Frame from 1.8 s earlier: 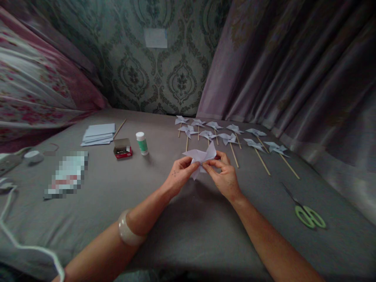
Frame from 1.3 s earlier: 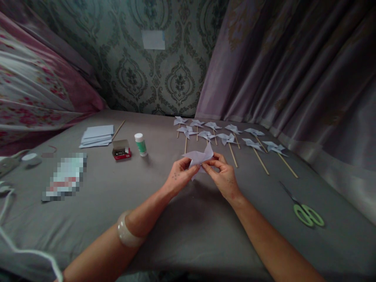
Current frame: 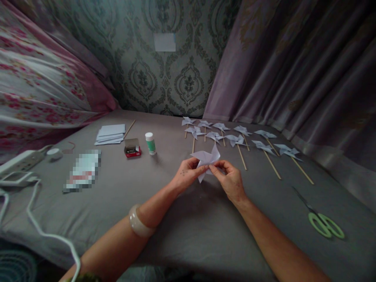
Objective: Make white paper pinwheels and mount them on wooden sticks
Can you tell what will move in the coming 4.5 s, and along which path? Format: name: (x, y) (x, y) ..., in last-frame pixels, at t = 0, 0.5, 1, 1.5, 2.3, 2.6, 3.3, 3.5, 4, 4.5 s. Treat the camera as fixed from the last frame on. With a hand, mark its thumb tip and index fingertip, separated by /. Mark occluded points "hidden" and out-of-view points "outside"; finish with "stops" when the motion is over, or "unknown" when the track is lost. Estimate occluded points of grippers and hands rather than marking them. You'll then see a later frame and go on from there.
right hand: (210, 165)/(213, 167) (210, 165)/(220, 160) (210, 165)/(209, 162) (209, 165)/(208, 163) (208, 166)/(207, 164) stops

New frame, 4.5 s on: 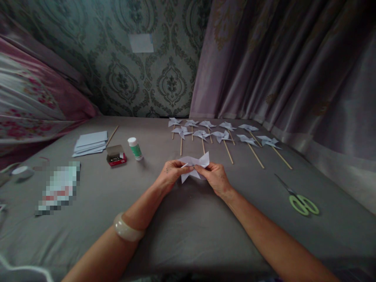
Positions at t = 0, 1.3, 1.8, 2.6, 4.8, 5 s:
white paper pinwheel: (194, 166) (194, 165) (194, 163) (196, 168) (202, 160) (203, 160)
right hand: (193, 166)/(193, 165) (192, 166)/(193, 164) (197, 163)/(196, 162) (201, 166)/(197, 165) (203, 164)/(204, 163) (204, 163)/(205, 163)

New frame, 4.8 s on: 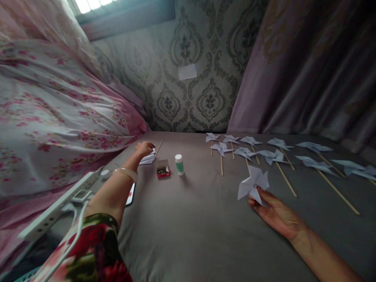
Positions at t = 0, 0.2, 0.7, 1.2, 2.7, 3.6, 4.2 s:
white paper pinwheel: (254, 185) (255, 185) (254, 186) (254, 186) (268, 177) (318, 196) (319, 200)
wooden stick: (159, 149) (159, 148) (158, 149) (156, 131) (232, 185) (265, 207) (272, 209)
right hand: (256, 190)/(256, 189) (257, 189)/(257, 189) (256, 190)/(257, 190) (256, 190)/(256, 189) (274, 185)/(268, 184) (296, 189)/(295, 197) (298, 193)/(297, 204)

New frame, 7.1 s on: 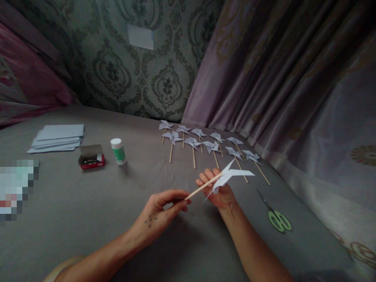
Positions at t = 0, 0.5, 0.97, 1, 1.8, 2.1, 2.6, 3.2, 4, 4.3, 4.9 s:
white paper pinwheel: (226, 175) (224, 173) (206, 160) (205, 161) (182, 151) (182, 154) (182, 154) (178, 157) (176, 161) stops
wooden stick: (202, 187) (201, 186) (189, 184) (188, 184) (172, 185) (171, 191) (170, 193) (168, 198) (164, 202) stops
left hand: (189, 203)/(192, 201) (188, 202)/(190, 200) (188, 197)/(187, 193) (188, 196)/(187, 193) (179, 187)/(174, 183) (178, 170)/(175, 167) (184, 157)/(180, 155) (180, 161)/(177, 161) (178, 165)/(176, 165) stops
right hand: (219, 183)/(217, 183) (218, 178)/(217, 180) (206, 164)/(206, 164) (206, 164)/(206, 164) (184, 152)/(186, 152) (182, 154)/(181, 153) (182, 155)/(180, 152) (177, 156)/(176, 157) (172, 161)/(173, 162) (172, 161)/(173, 162) (175, 161)/(176, 161)

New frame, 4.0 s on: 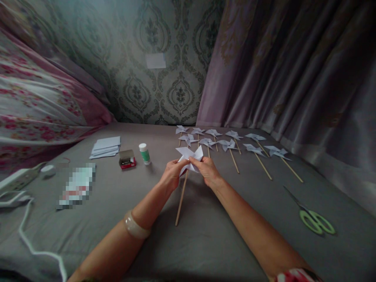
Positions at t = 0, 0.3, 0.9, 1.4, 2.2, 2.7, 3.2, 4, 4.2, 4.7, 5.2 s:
white paper pinwheel: (190, 158) (190, 159) (191, 159) (199, 158) (204, 161) (193, 167) (192, 170) stops
wooden stick: (183, 193) (182, 195) (183, 193) (171, 224) (184, 207) (190, 199) (189, 202) stops
left hand: (192, 161)/(191, 162) (192, 162)/(191, 163) (193, 161)/(191, 164) (197, 167)/(193, 171) (196, 168)/(195, 173) (188, 167)/(189, 173) (184, 174)/(185, 171) (181, 176)/(183, 171) (181, 176)/(183, 171) (182, 174)/(184, 174) (184, 174)/(184, 173)
right hand: (187, 158)/(189, 160) (187, 159)/(188, 160) (189, 158)/(191, 159) (194, 160)/(196, 163) (197, 167)/(199, 167) (190, 165)/(193, 168) (195, 165)/(201, 174) (194, 171)/(188, 166) (193, 173)/(191, 168) (191, 175)/(190, 173) (191, 175)/(189, 173)

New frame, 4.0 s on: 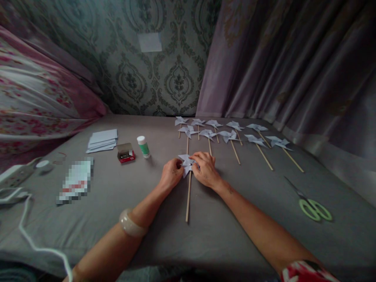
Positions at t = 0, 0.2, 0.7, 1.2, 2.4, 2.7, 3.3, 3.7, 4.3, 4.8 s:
left hand: (181, 168)/(183, 164) (181, 168)/(183, 164) (183, 167)/(185, 166) (184, 167)/(185, 166) (193, 171)/(190, 161) (193, 172)/(191, 163) (193, 172)/(192, 164) (193, 171)/(191, 163) (191, 170)/(189, 166) (191, 169)/(188, 164)
right hand: (195, 163)/(189, 158) (194, 166)/(191, 160) (192, 167)/(190, 165) (192, 167)/(190, 166) (198, 162)/(192, 159) (198, 162)/(192, 160) (198, 162)/(192, 161) (198, 164)/(197, 165) (195, 168)/(195, 168) (197, 164)/(197, 166)

